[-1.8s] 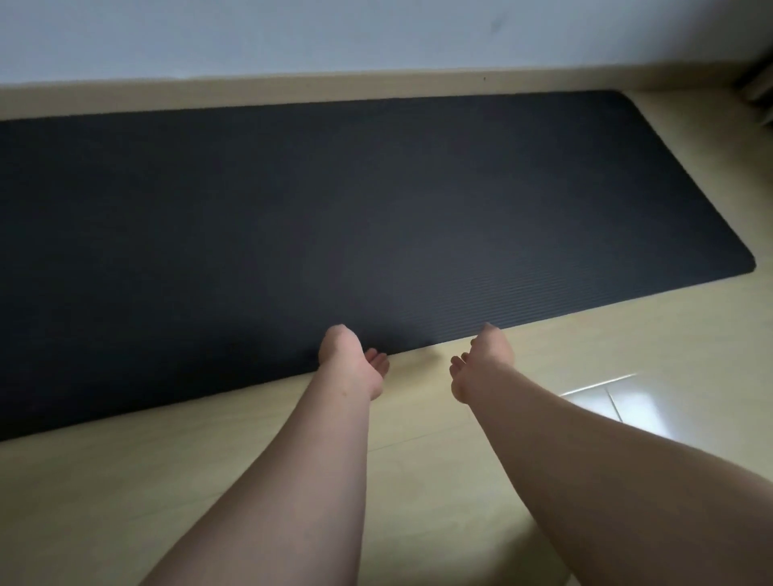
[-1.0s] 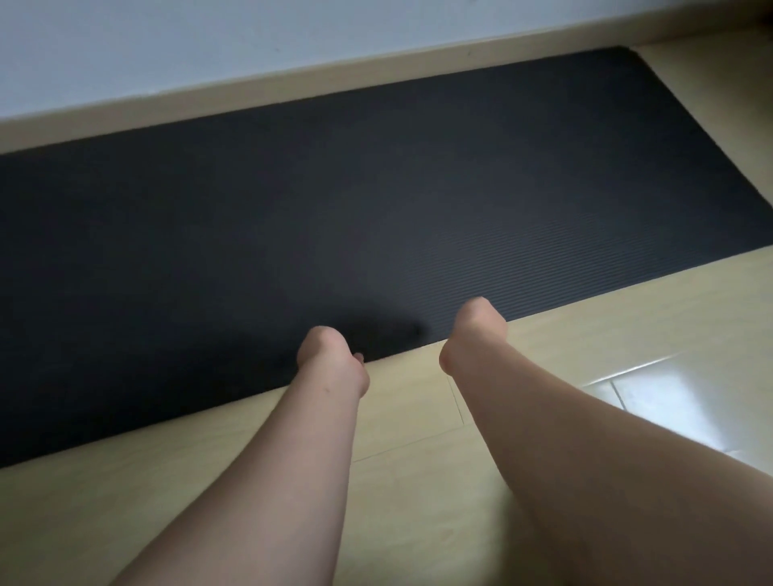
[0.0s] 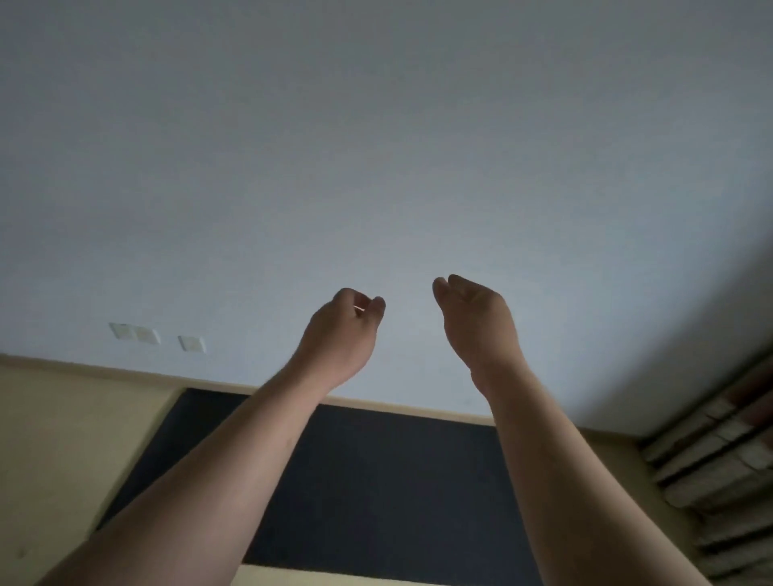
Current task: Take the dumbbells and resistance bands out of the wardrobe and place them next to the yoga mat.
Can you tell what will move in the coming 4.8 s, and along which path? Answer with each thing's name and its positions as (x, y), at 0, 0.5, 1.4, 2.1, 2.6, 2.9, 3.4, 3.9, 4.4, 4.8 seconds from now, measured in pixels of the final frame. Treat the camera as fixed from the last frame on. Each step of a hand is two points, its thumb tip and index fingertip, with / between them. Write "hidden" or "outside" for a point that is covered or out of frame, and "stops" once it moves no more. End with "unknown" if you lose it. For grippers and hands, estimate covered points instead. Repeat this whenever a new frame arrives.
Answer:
left hand: (379, 295)/(371, 304) (354, 263)/(333, 217) (45, 332)/(13, 286) outside outside outside unknown
right hand: (442, 283)/(454, 308) (413, 246)/(432, 191) (152, 302)/(160, 240) outside outside outside unknown

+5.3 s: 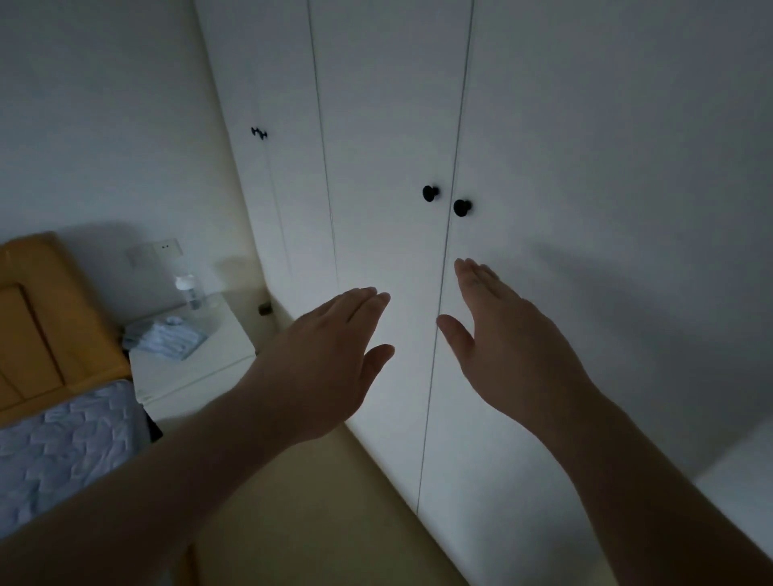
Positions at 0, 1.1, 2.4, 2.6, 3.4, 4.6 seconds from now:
white wardrobe door with black knob: (386, 205) (353, 160) (227, 217) (210, 216) (211, 177) (260, 182)
white wardrobe door with black knob: (604, 242) (604, 242) (604, 242) (604, 242) (604, 242) (628, 228)
left hand: (390, 344)/(384, 290) (422, 210)/(435, 180) (208, 225)/(213, 222) (175, 218)/(183, 218) (134, 203)/(136, 191) (404, 202)/(415, 204)
right hand: (446, 306)/(462, 245) (417, 213)/(448, 179) (205, 209)/(186, 196) (169, 205)/(169, 201) (131, 192)/(126, 183) (449, 200)/(466, 194)

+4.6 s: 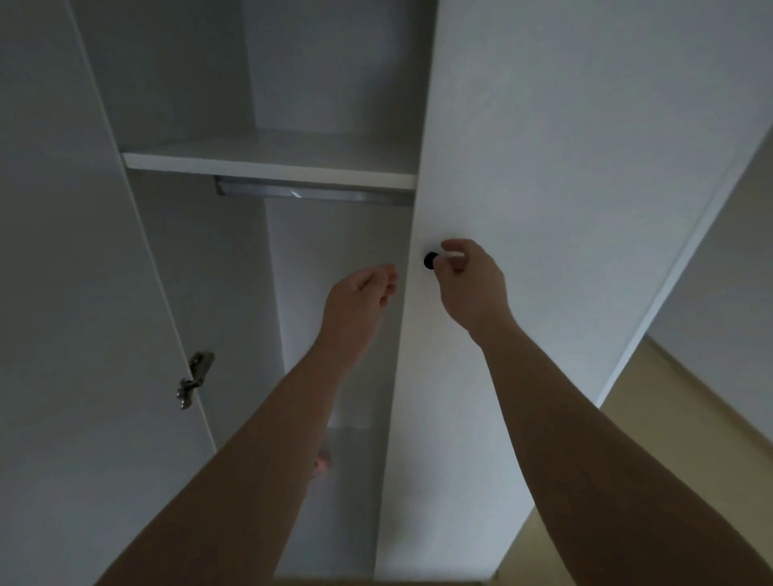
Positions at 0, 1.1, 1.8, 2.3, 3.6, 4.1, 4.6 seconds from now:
white wardrobe door with black knob: (550, 242) (611, 314) outside outside outside hidden hidden
left hand: (384, 273)/(397, 271) (487, 346)/(514, 360) outside outside (309, 502)/(314, 507) (311, 473)/(312, 478) (299, 474)/(301, 472)
right hand: (444, 257)/(443, 246) (538, 340)/(525, 343) outside outside (343, 485)/(341, 488) (339, 474)/(337, 482) (324, 479)/(323, 480)

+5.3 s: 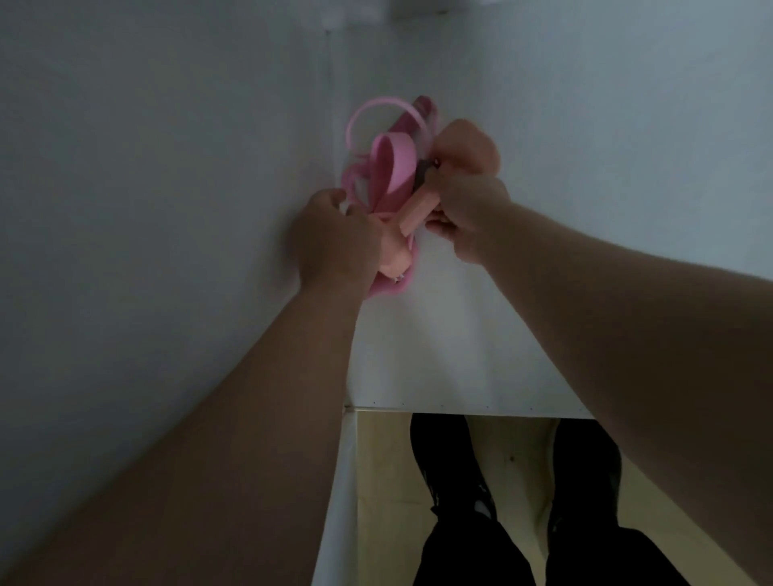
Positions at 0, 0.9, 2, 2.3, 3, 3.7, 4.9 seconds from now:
peach-pink dumbbell: (426, 202) (576, 280) (568, 279) (600, 285) (682, 419) outside hidden
pink resistance bands: (386, 181) (397, 190) (427, 234) (452, 238) (481, 342) outside hidden
left hand: (345, 207)/(332, 190) (456, 256)/(441, 228) (414, 150)/(392, 174) (431, 221)/(417, 203) (481, 279)/(479, 266) unknown
right hand: (428, 179)/(425, 185) (533, 247)/(565, 258) (519, 241)/(511, 237) (568, 227)/(550, 208) (661, 342)/(605, 341) outside unknown

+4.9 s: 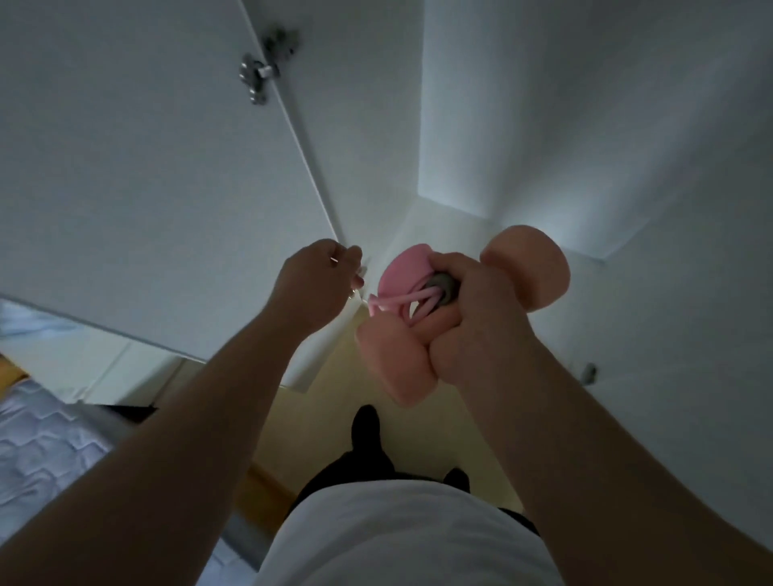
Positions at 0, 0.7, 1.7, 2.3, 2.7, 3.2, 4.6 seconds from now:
white wardrobe door with black knob: (133, 181) outside outside (209, 31) outside outside hidden
peach-pink dumbbell: (459, 314) (256, 339) (310, 384) (497, 405) (577, 387) (536, 327) outside
pink resistance bands: (408, 284) (161, 338) (220, 375) (416, 371) (502, 331) (497, 255) outside
left hand: (354, 245)/(357, 267) outside outside (368, 190)/(303, 218) (527, 86)/(470, 119) (571, 4)/(515, 68) unknown
right hand: (422, 258)/(415, 278) (154, 277)/(194, 305) (208, 337)/(229, 357) (451, 323)/(430, 367) (546, 284)/(506, 338) (544, 241)/(527, 268) outside

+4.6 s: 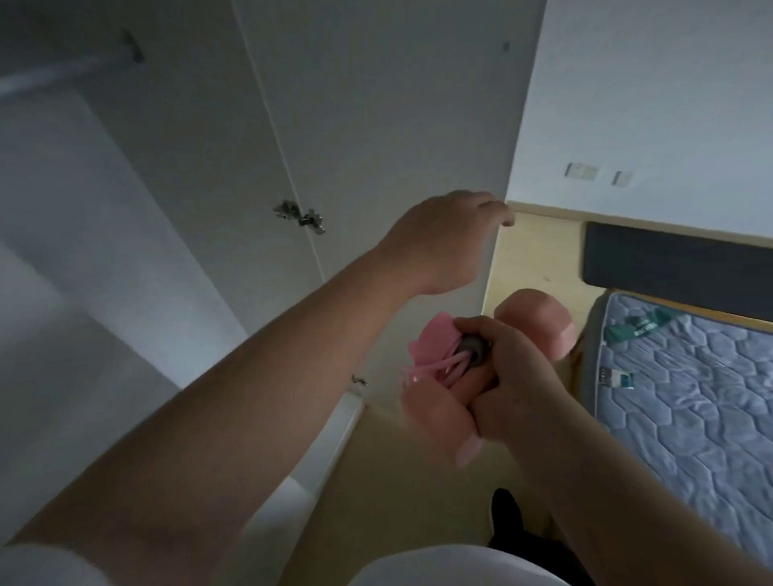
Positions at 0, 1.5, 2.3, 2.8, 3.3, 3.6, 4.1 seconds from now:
white wardrobe door with black knob: (399, 157) (256, 214) (171, 213) (163, 176) hidden hidden hidden
peach-pink dumbbell: (487, 375) (438, 387) (332, 351) (388, 313) (535, 230) (583, 194) (619, 147)
pink resistance bands: (437, 350) (391, 373) (284, 348) (345, 309) (497, 226) (547, 201) (592, 140)
left hand: (462, 232)/(503, 213) (338, 284)/(345, 254) (215, 292)/(227, 242) (248, 237)/(242, 243) (476, 204)/(480, 240) (548, 172)/(543, 202) (590, 118)/(595, 125)
right hand: (442, 325)/(447, 330) (397, 347)/(412, 353) (283, 324)/(285, 334) (349, 286)/(360, 293) (502, 206)/(517, 214) (553, 177)/(556, 187) (606, 134)/(605, 135)

